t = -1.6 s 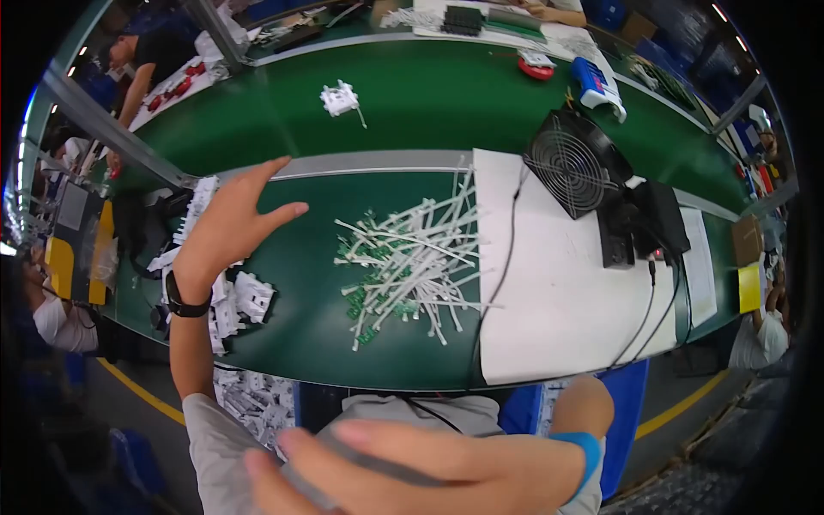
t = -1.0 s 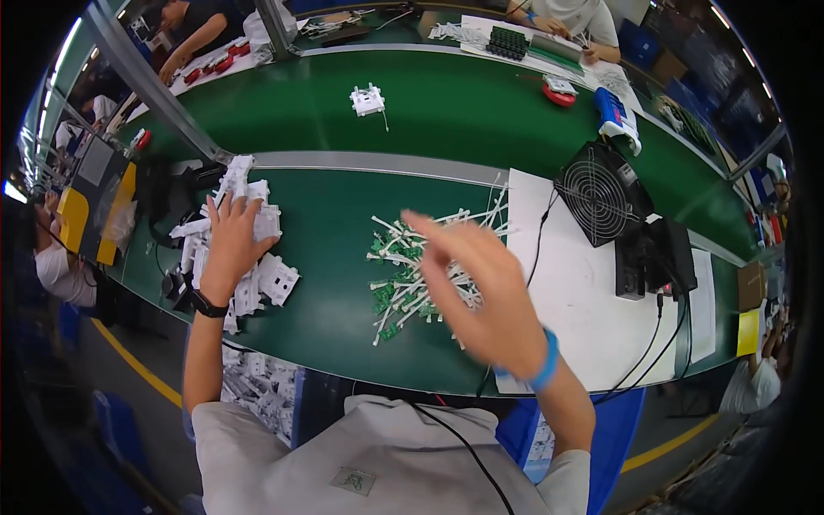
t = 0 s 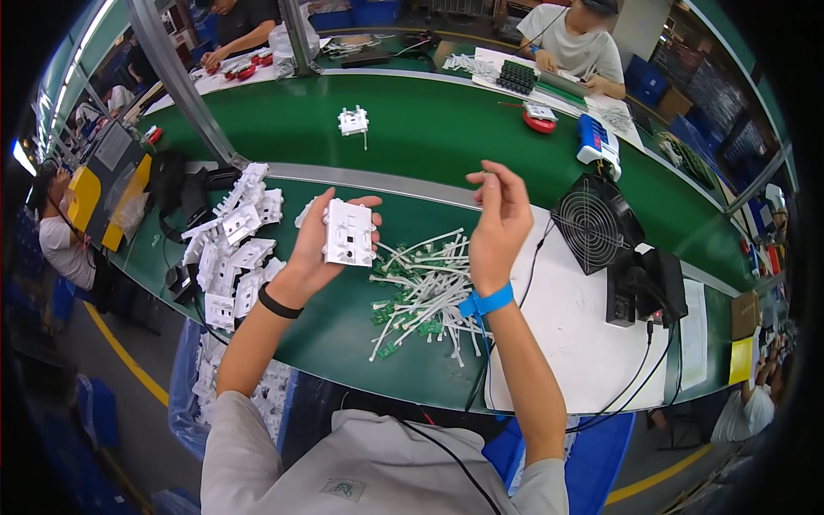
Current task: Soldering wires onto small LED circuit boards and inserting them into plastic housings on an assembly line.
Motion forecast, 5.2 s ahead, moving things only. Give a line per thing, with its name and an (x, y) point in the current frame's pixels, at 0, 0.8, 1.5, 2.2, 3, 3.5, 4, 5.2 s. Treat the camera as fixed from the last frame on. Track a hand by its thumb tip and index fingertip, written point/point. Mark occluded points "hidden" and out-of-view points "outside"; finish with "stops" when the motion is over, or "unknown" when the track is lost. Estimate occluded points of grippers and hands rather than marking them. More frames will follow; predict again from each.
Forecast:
white plastic housing: (349, 233) (427, 252) (430, 255) (455, 270) (531, 247) (535, 277) (555, 272) (554, 278)
green LED board with white wire: hidden (480, 248) (462, 266) (479, 277) (547, 252) (545, 284) (564, 277) (564, 279)
black soldering iron: (649, 287) (649, 287) (649, 287) (649, 287) (649, 287) (654, 293) (653, 300) (624, 322)
left hand: (335, 188)/(377, 200) (450, 268)/(447, 213) (449, 278)/(434, 244) (471, 286)/(477, 261) (540, 252)/(536, 242) (541, 282)/(539, 270) (561, 275)/(558, 253) (545, 290)/(558, 263)
right hand: (488, 176)/(480, 164) (485, 242)/(474, 239) (466, 257)/(455, 258) (482, 278)/(485, 270) (525, 289)/(525, 276) (644, 279)/(645, 279) (647, 285)/(646, 286) (625, 315)/(622, 317)

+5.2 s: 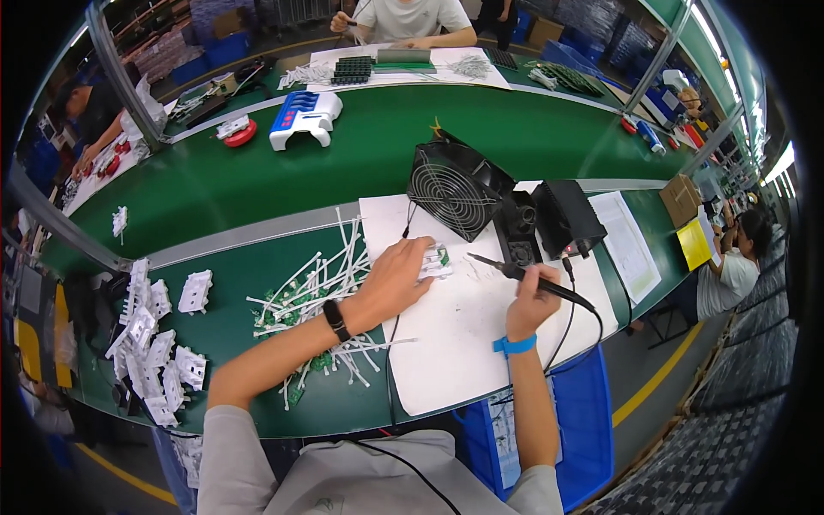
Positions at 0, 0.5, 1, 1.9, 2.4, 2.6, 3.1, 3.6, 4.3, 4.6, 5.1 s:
black soldering iron: (528, 277) (503, 270) (498, 272) (501, 280) (499, 280) (501, 280) (511, 277) (510, 265) (492, 270) (488, 274) (489, 277)
left hand: (427, 277)/(429, 244) (413, 287)/(433, 263) (414, 287)/(430, 266) (412, 286)/(432, 264) (413, 285)/(429, 267) (412, 285)/(430, 266) (411, 289)/(431, 265) (429, 282)/(433, 261) (438, 299)/(433, 274) stops
right hand: (529, 266)/(527, 269) (498, 263)/(503, 266) (493, 266)/(499, 271) (499, 271)/(504, 277) (495, 269)/(500, 279) (498, 270)/(500, 278) (509, 265)/(509, 274) (505, 260)/(508, 261) (481, 266)/(492, 269) stops

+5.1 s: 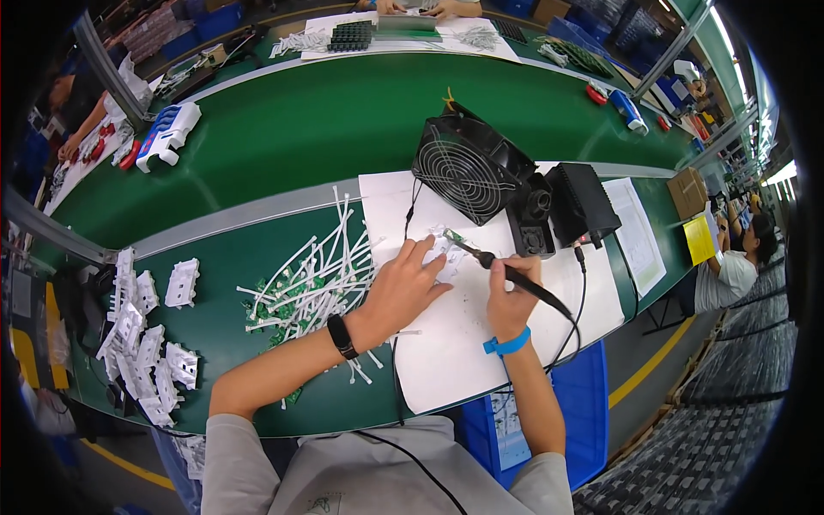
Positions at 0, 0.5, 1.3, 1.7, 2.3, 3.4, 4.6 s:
white plastic housing: (443, 252) (438, 250) (439, 249) (435, 250) (426, 247) (106, 211) (106, 211)
white plastic housing: (182, 283) (182, 283) (182, 283) (182, 283) (182, 283) (186, 282) (227, 304)
green LED board with white wire: (455, 238) (450, 236) (448, 236) (441, 235) (435, 244) (108, 203) (108, 203)
black soldering iron: (505, 269) (517, 268) (547, 273) (576, 216) (562, 215) stops
left hand: (445, 286)/(441, 258) (445, 286)/(441, 258) (446, 285)/(442, 259) (446, 287)/(441, 259) (437, 283)/(445, 257) (197, 299)/(176, 264) (241, 289)/(214, 258)
right hand: (492, 260)/(505, 264) (509, 258)/(520, 265) (549, 259)/(553, 267) (572, 204)/(575, 211) (540, 223)/(553, 229) (298, 307)/(292, 296) (272, 265)/(248, 249)

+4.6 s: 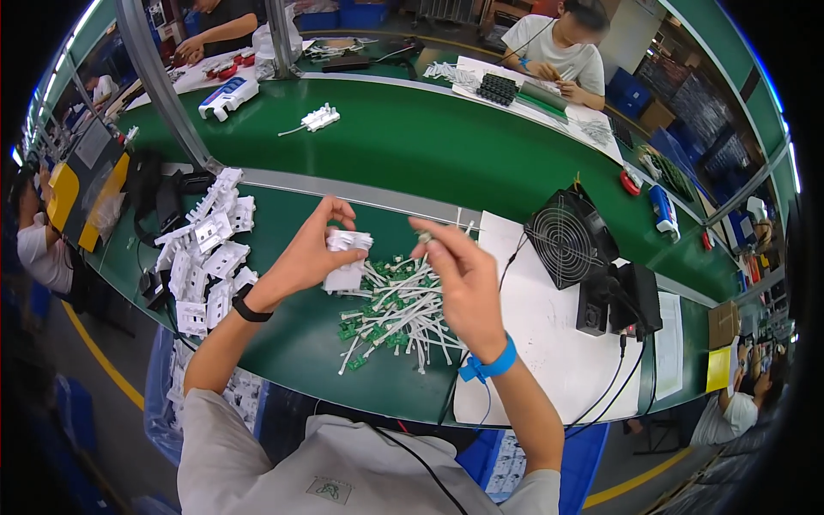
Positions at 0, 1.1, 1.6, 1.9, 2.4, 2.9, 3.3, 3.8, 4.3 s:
white plastic housing: (345, 259) (412, 255) (457, 252) (492, 277) (496, 337) (531, 306) (533, 286) (534, 293) (535, 296)
green LED board with white wire: (425, 239) (423, 234) (467, 235) (504, 274) (507, 338) (536, 310) (537, 290) stops
left hand: (361, 254)/(349, 217) (414, 234)/(417, 225) (460, 231)/(462, 224) (498, 270)/(501, 258) (500, 338)/(519, 308) (532, 307)/(536, 291) (529, 288)/(536, 268) (530, 304)/(538, 272) (529, 310)/(540, 274)
right hand: (431, 243)/(416, 221) (434, 264)/(449, 247) (468, 274)/(472, 270) (494, 303)/(497, 298) (612, 292)/(619, 295) (619, 287)/(618, 290) (626, 283)/(623, 285) (625, 281)/(623, 286) (630, 286)/(629, 290)

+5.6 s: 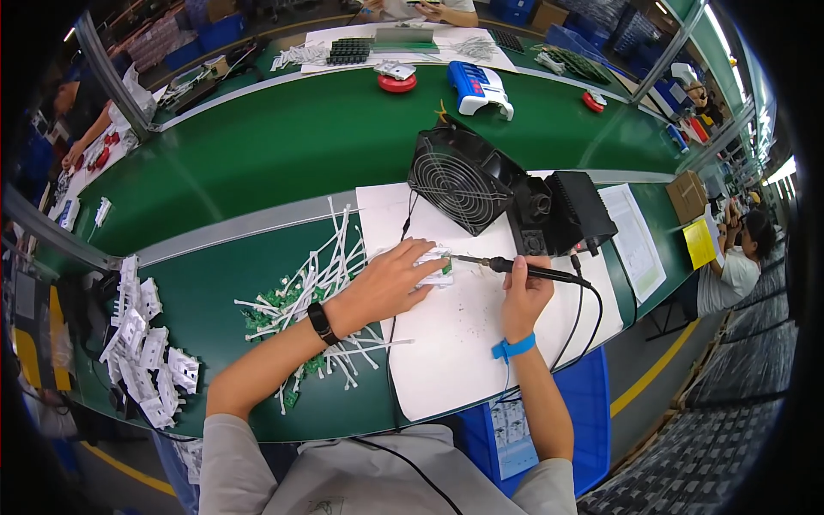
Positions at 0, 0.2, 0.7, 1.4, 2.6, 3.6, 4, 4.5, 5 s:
green LED board with white wire: (445, 265) (446, 266) (445, 264) (445, 264) (440, 256) (445, 257) (449, 245) stops
black soldering iron: (518, 268) (517, 268) (516, 269) (517, 267) (517, 273) (526, 271) (530, 273) (505, 268) (497, 271)
left hand: (428, 285)/(443, 260) (428, 285)/(443, 261) (427, 285)/(442, 260) (426, 286)/(441, 260) (412, 273)/(436, 252) (424, 282)/(441, 252) (426, 285)/(439, 254) stops
right hand: (515, 256)/(516, 263) (515, 256)/(516, 263) (514, 257)/(515, 262) (514, 256)/(513, 262) (503, 261)/(505, 267) (522, 259)/(523, 264) (524, 265)/(530, 267) (503, 258)/(510, 267) (496, 258)/(505, 270)

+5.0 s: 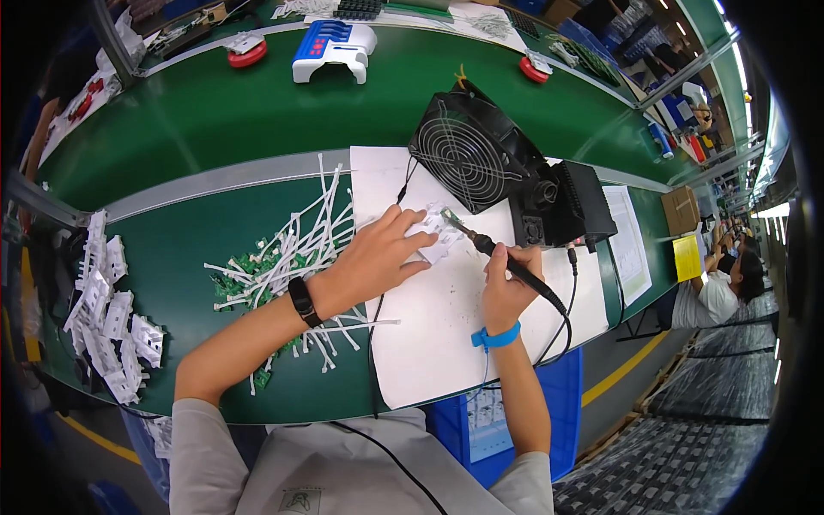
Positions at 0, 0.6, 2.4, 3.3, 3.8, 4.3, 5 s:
white plastic housing: (436, 234) (431, 233) (436, 232) (432, 232) (163, 139) hidden hidden
green LED board with white wire: (449, 218) (446, 216) (451, 216) (447, 217) (174, 127) hidden hidden
black soldering iron: (501, 256) (502, 254) (529, 267) (567, 202) (564, 228) stops
left hand: (422, 266)/(433, 237) (421, 267)/(429, 238) (423, 266)/(431, 238) (423, 258)/(431, 229) (280, 136)/(257, 100) (137, 219)/(115, 196) (122, 254)/(97, 230)
right hand: (497, 241)/(504, 255) (504, 238)/(505, 255) (531, 253)/(532, 266) (548, 195)/(556, 200) (465, 259)/(466, 258) unknown

